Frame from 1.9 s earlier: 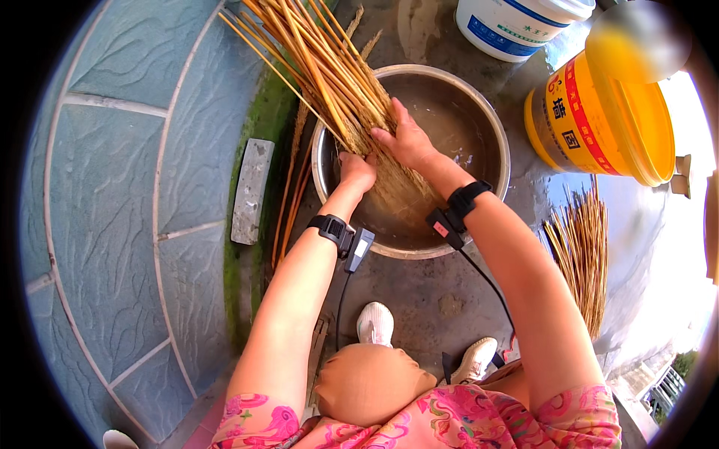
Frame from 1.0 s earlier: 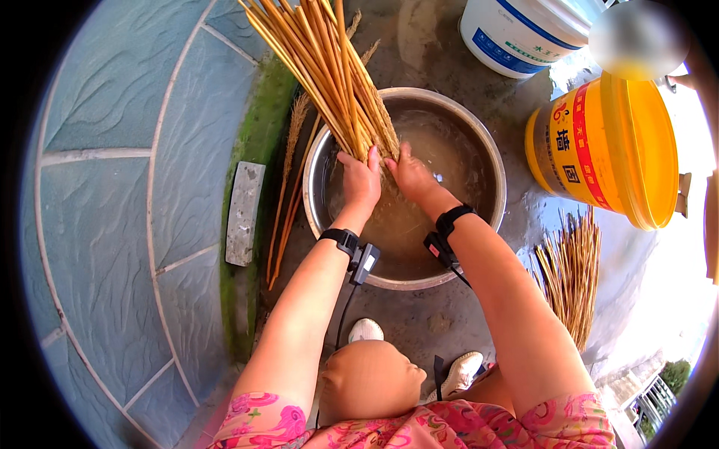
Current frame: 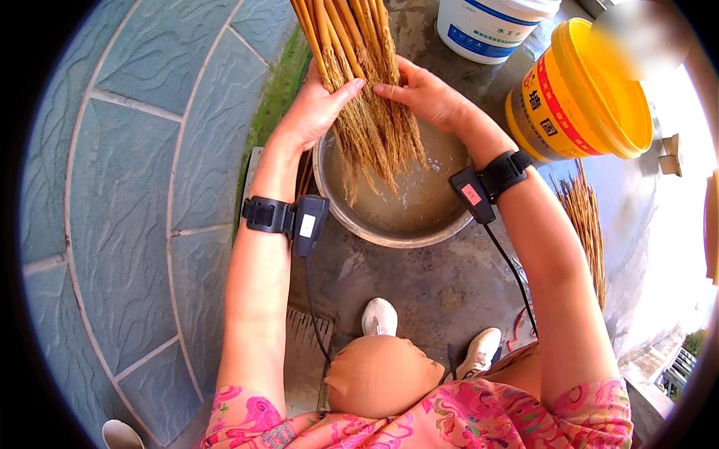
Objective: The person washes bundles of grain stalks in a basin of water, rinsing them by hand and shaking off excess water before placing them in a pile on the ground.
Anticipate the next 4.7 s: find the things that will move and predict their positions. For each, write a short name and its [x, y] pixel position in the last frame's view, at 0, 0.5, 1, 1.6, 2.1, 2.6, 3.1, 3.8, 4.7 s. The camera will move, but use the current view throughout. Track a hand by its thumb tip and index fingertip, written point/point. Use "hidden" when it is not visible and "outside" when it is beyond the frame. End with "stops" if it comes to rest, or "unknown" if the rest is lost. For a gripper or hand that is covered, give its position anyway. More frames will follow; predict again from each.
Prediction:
bundle of golden grain stalks: [359, 70] [373, 93] [362, 109] [364, 119] [376, 89] [372, 102] [362, 101] [365, 118] [359, 88]
left hand: [363, 83]/[353, 56] [364, 122]/[369, 106] [381, 118]/[345, 124] [376, 137]/[350, 137] [366, 116]/[368, 109] [361, 136]/[351, 135] [369, 104]/[338, 107] [369, 138]/[348, 137] [360, 88]/[348, 77]
right hand: [374, 88]/[369, 67] [408, 119]/[394, 102] [384, 126]/[393, 123] [384, 143]/[389, 137] [410, 115]/[410, 88] [412, 126]/[425, 109] [376, 112]/[383, 106] [392, 144]/[401, 138] [370, 108]/[364, 93]

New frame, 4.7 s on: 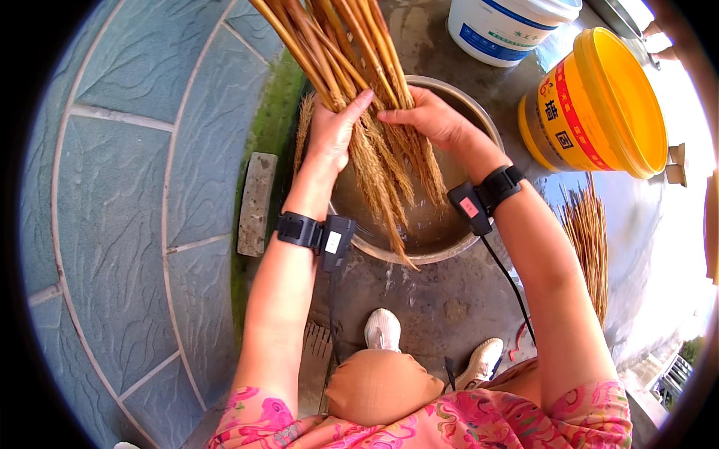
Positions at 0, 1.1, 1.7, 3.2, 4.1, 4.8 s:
bundle of golden grain stalks: [368, 92] [372, 112] [347, 52] [325, 208] [310, 198] [317, 199]
left hand: [370, 93]/[357, 79] [386, 133]/[362, 125] [381, 85]/[350, 52] [299, 244]/[298, 218] [271, 228]/[282, 212] [280, 235]/[279, 218]
right hand: [380, 115]/[373, 97] [383, 133]/[392, 120] [352, 122]/[353, 65] [323, 198]/[318, 193] [318, 180]/[330, 195] [369, 184]/[333, 153]

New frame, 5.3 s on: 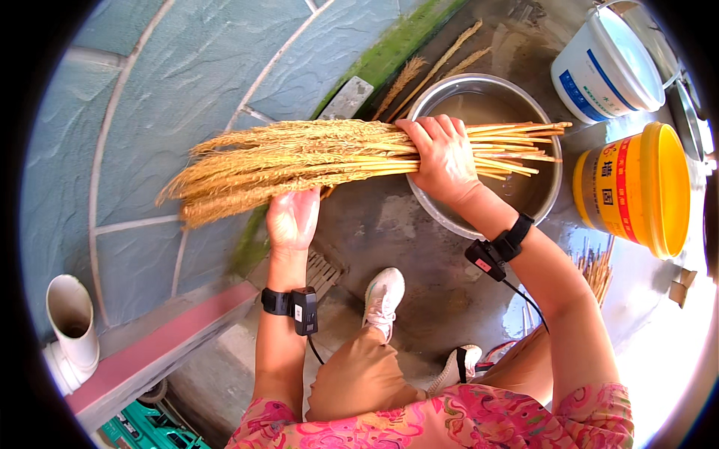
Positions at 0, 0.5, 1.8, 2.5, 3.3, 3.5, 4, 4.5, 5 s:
bundle of golden grain stalks: [359, 154] [348, 173] [344, 169] [347, 174] [340, 163] stops
single grain stalk: hidden hidden hidden hidden [399, 201] [399, 201] [390, 206] [484, 247] [525, 85]
left hand: [286, 190]/[284, 153] [273, 229]/[269, 186] [318, 178]/[312, 163] [314, 184]/[315, 172] [320, 167]/[322, 153] [321, 168]/[323, 154] [317, 174]/[320, 157] stops
right hand: [416, 153]/[403, 125] [393, 166]/[384, 146] [489, 114]/[489, 117] [402, 115]/[406, 107] [403, 128]/[409, 117] [408, 228]/[400, 216] [411, 212]/[402, 193] [498, 257]/[491, 247] [521, 81]/[517, 54]

